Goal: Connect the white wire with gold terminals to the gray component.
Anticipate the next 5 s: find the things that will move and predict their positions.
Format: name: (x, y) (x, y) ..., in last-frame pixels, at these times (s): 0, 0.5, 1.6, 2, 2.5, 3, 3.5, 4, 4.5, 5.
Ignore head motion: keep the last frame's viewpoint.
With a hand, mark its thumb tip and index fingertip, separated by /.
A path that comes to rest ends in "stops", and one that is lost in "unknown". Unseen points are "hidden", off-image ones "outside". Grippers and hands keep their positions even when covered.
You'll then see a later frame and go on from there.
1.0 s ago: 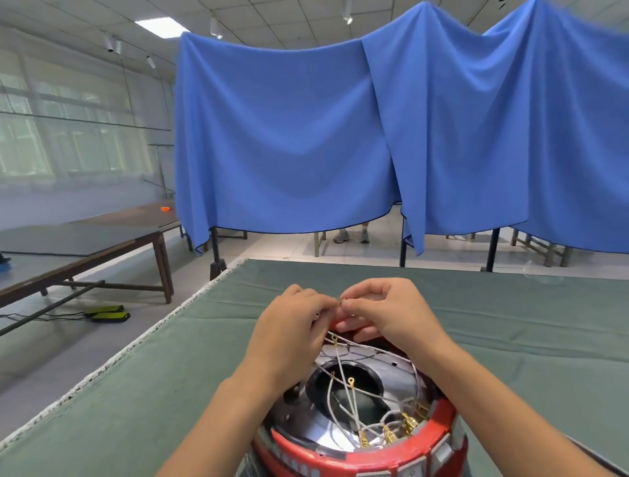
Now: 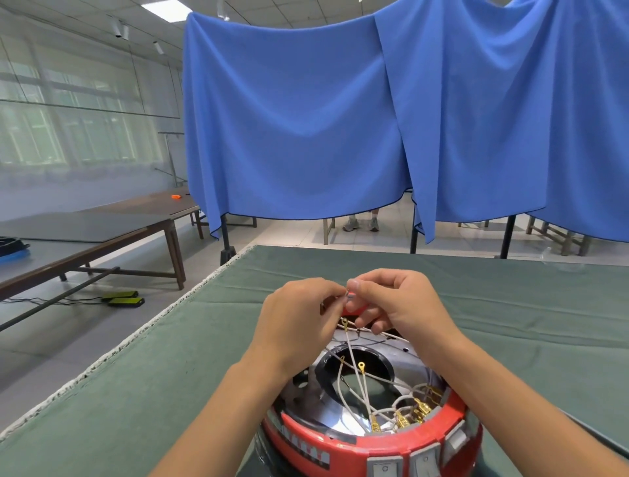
white wire with gold terminals: (354, 363) (356, 362) (357, 369) (355, 360) (366, 368) (376, 374) (378, 376) (378, 379) (381, 384) (379, 373)
left hand: (344, 295)/(352, 294) (341, 289)/(351, 284) (342, 291)/(347, 293) (318, 274)/(326, 285) (294, 304)/(306, 292) (295, 304)/(312, 289) (292, 306)/(311, 288) stops
right hand: (347, 283)/(346, 290) (349, 292)/(341, 302) (345, 295)/(336, 303) (340, 295)/(341, 303) (330, 306)/(325, 310) (325, 302)/(330, 305) (328, 302)/(334, 310) (326, 302)/(330, 311) (324, 307)/(326, 307) (320, 308)/(322, 310)

